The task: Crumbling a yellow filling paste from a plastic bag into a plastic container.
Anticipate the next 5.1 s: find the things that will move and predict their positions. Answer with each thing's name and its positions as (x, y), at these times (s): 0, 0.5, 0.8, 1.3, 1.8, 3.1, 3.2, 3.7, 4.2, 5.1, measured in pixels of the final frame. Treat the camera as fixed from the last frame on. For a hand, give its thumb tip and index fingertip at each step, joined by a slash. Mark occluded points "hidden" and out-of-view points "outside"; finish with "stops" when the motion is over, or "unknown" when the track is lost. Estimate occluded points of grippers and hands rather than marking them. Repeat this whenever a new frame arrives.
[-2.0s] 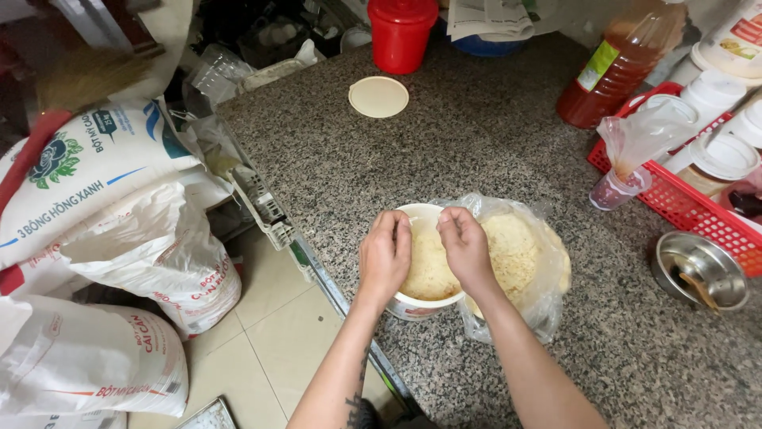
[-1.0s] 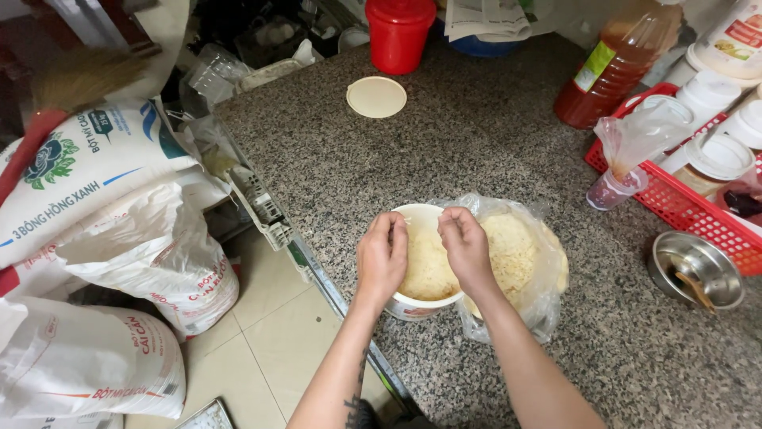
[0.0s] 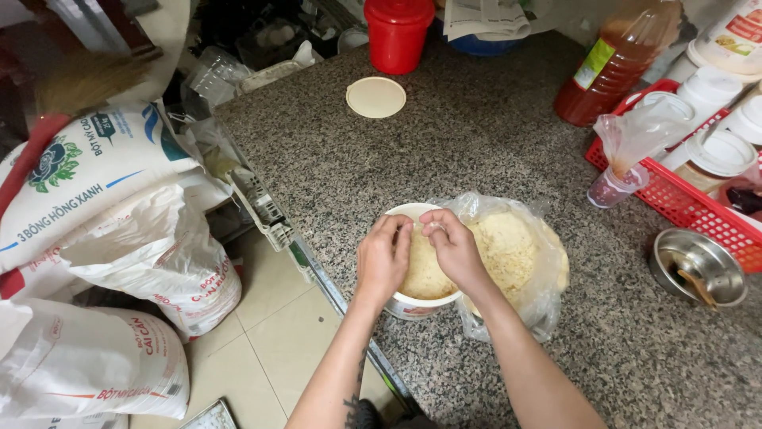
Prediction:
right hand: (435, 229)/(423, 221) (430, 228)/(424, 225) (419, 231)/(416, 226) (419, 227)/(416, 227) (421, 226)/(416, 221) (420, 229)/(415, 227) (424, 226)/(414, 223) (434, 225)/(425, 208) (435, 224)/(423, 213) (417, 238)/(413, 237)

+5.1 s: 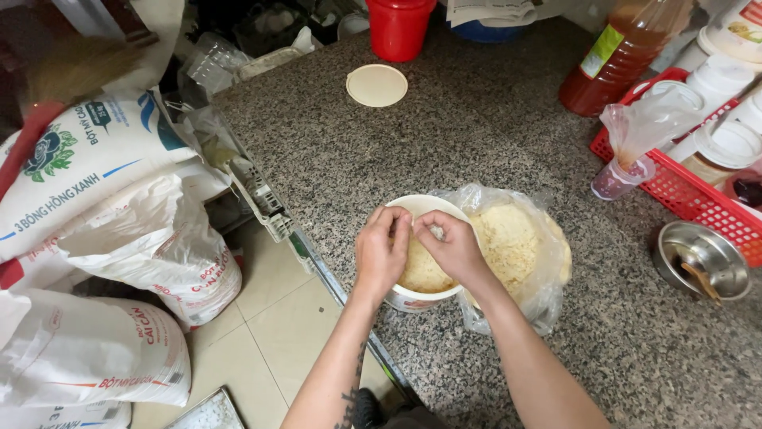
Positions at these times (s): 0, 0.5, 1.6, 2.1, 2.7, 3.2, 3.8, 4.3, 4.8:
lump of pale yellow filling paste: (416, 223) (450, 221) hidden hidden hidden (430, 224) (431, 220) (440, 214) (443, 212)
left hand: (408, 221)/(410, 221) (402, 215)/(408, 220) (410, 234)/(410, 236) (400, 234)/(400, 237) (413, 241)/(415, 244) (424, 242)/(421, 235) (428, 228)/(429, 226) stops
right hand: (416, 231)/(412, 229) (436, 212)/(429, 211) (450, 206)/(442, 206) (456, 206)/(445, 204) (465, 206)/(453, 203) (430, 226)/(429, 221) (436, 224)/(433, 226) (441, 213)/(436, 214) (440, 207)/(436, 208)

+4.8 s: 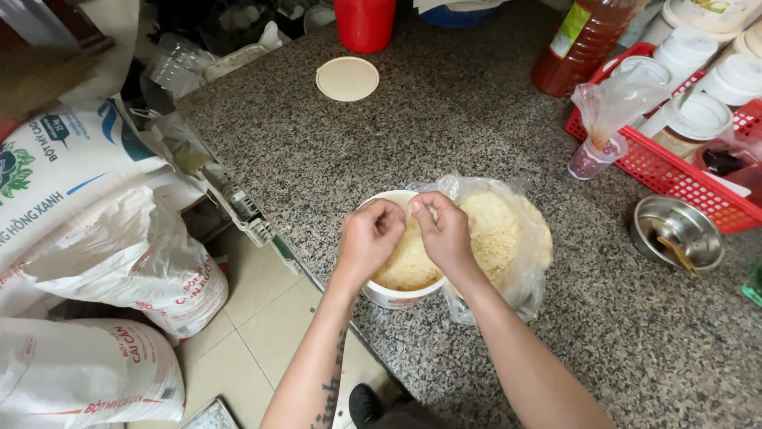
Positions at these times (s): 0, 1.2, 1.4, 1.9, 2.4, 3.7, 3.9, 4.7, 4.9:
lump of pale yellow filling paste: (418, 209) (401, 214) (424, 213) (404, 209) (433, 211) (404, 217) (414, 209) (405, 213) (403, 209)
left hand: (400, 226)/(402, 222) (398, 222)/(396, 224) (389, 217)/(390, 215) (392, 214)/(395, 215) (383, 212)/(384, 212) (397, 220)/(400, 221) (391, 207)/(397, 210) (400, 217)/(400, 217) (389, 210)/(393, 211)
right hand: (414, 203)/(410, 205) (402, 214)/(400, 215) (412, 204)/(408, 206) (404, 207)/(402, 208) (419, 201)/(412, 202) (410, 218)/(404, 205) (416, 209)/(407, 197) stops

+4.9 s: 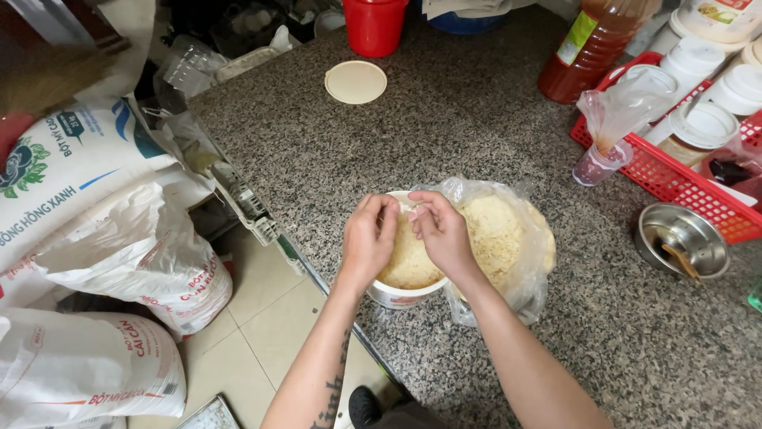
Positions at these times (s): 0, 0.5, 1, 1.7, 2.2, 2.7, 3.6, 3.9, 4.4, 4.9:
lump of pale yellow filling paste: (408, 210) (423, 209) (424, 210) (421, 215) (433, 212) (430, 212) (424, 212) (417, 211) (411, 214) (403, 211)
left hand: (395, 210)/(398, 211) (390, 203)/(394, 206) (395, 211)/(397, 216) (398, 215)/(399, 221) (380, 201)/(388, 206) (382, 203)/(388, 207) (397, 214)/(397, 208) (406, 224)/(410, 211) (405, 222)/(406, 218) (395, 213)/(401, 211)
right hand: (422, 209)/(410, 197) (419, 209)/(411, 203) (420, 208)/(411, 199) (410, 214)/(405, 212) (420, 209)/(415, 203) (416, 209)/(410, 207) (409, 215)/(413, 200) (416, 219)/(417, 192) (419, 209)/(416, 192) (406, 218)/(401, 211)

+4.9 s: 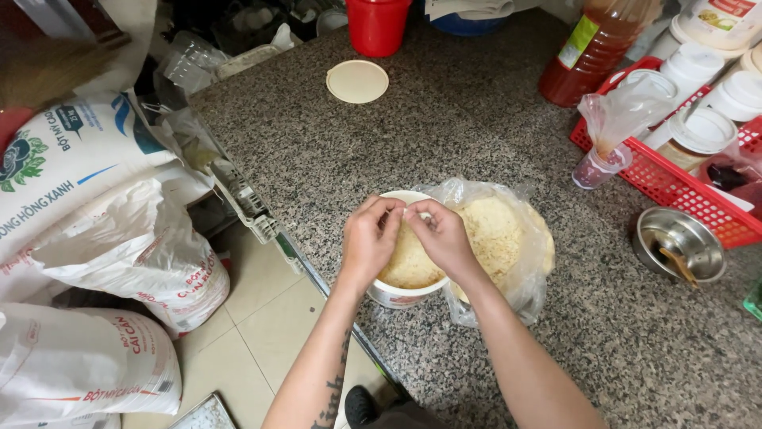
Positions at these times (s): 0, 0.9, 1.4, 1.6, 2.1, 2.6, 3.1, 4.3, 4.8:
lump of pale yellow filling paste: (406, 211) (423, 212) (413, 213) (410, 213) (435, 210) (410, 211) (414, 211) (404, 210) (423, 211)
left hand: (398, 213)/(404, 211) (397, 219)/(396, 219) (402, 220)/(402, 219) (403, 221)/(401, 222) (387, 211)/(390, 214) (405, 218)/(402, 222) (404, 218)/(404, 211) (397, 212)/(401, 213) (385, 203)/(392, 204)
right hand: (409, 217)/(404, 211) (416, 210)/(411, 209) (414, 211)/(410, 212) (414, 210)/(407, 210) (424, 205)/(418, 204) (413, 210)/(407, 210) (416, 212)/(409, 209) (420, 212)/(408, 208) (424, 206)/(418, 206)

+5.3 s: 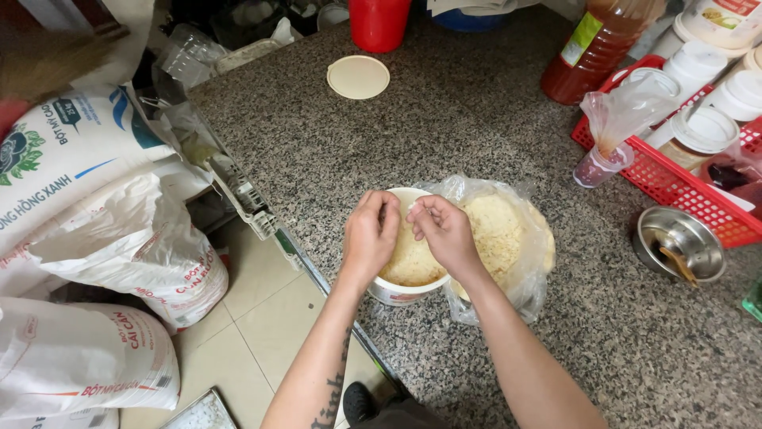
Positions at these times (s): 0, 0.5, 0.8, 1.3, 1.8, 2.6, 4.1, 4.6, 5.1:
left hand: (394, 205)/(398, 210) (392, 205)/(395, 207) (404, 212)/(404, 215) (405, 214)/(404, 208) (398, 210)/(400, 214) (394, 206)/(399, 210) (394, 213)/(398, 215) (407, 221)/(412, 214) (403, 219)/(403, 204)
right hand: (417, 209)/(411, 209) (425, 202)/(419, 203) (414, 209)/(410, 208) (417, 207)/(413, 205) (416, 208)/(408, 207) (411, 216)/(408, 213) (423, 207)/(416, 206) (416, 218)/(415, 189) (424, 207)/(421, 189)

